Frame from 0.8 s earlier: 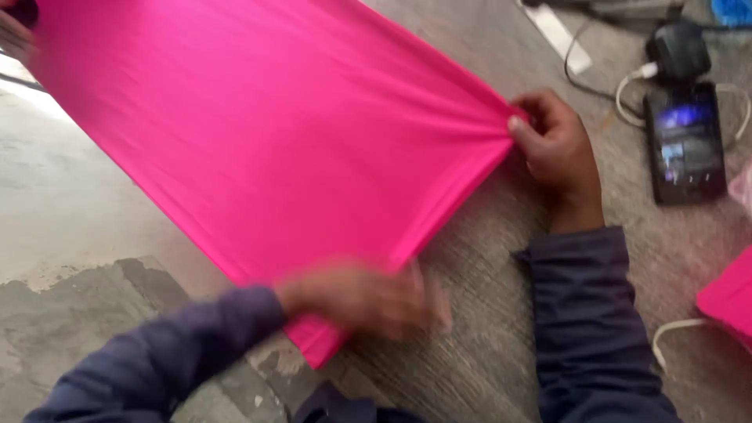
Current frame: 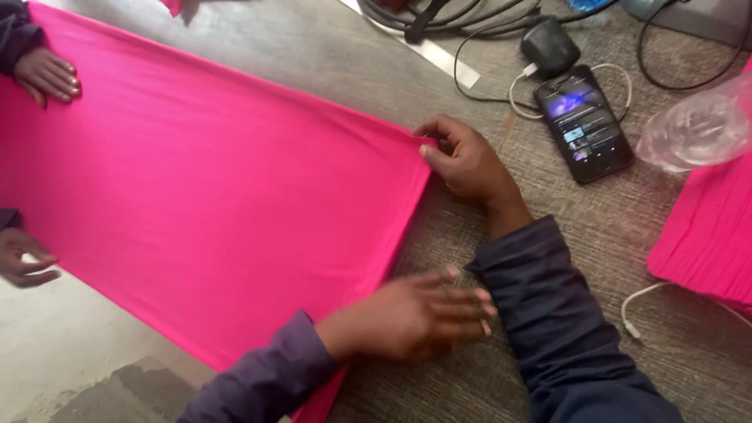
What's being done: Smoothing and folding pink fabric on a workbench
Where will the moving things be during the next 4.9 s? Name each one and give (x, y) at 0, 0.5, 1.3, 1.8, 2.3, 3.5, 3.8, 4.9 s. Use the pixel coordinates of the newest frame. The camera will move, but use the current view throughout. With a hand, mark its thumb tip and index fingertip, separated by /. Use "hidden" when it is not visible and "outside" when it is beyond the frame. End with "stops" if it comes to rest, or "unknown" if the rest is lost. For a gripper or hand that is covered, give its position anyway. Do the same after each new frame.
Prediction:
large bright pink fabric sheet: (194, 194) (187, 203) (122, 178) stops
left hand: (458, 348)/(490, 332) (424, 294)/(408, 223) outside outside/(313, 398) outside (135, 310)/(173, 303) (136, 322)/(144, 304) (114, 274)/(111, 274)
right hand: (423, 151)/(415, 136) (409, 153)/(407, 133) (308, 171)/(351, 120) (301, 240)/(328, 184) outside (89, 245)/(97, 192) (116, 363)/(59, 324) outside

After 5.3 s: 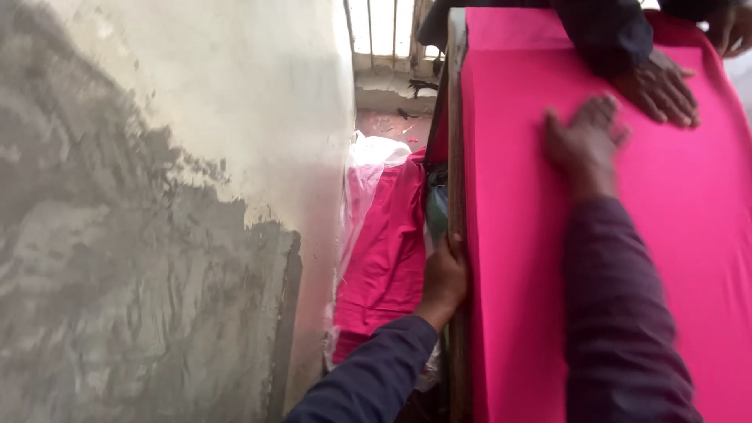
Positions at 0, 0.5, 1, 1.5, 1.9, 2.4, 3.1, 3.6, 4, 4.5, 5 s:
left hand: (454, 236)/(456, 241) (455, 233)/(459, 244) (456, 233)/(457, 243) (456, 239)/(457, 244) (444, 244)/(448, 247) (445, 228)/(451, 227) (445, 232)/(450, 237) (449, 237)/(456, 240) (444, 237)/(449, 244) (439, 234)/(450, 234) (459, 271)/(416, 247)
right hand: (543, 109)/(592, 96) (506, 81)/(546, 53) (433, 110)/(453, 66) (401, 178)/(381, 125) (469, 255)/(498, 204) outside outside outside/(702, 422) (699, 276)/(737, 248) outside outside

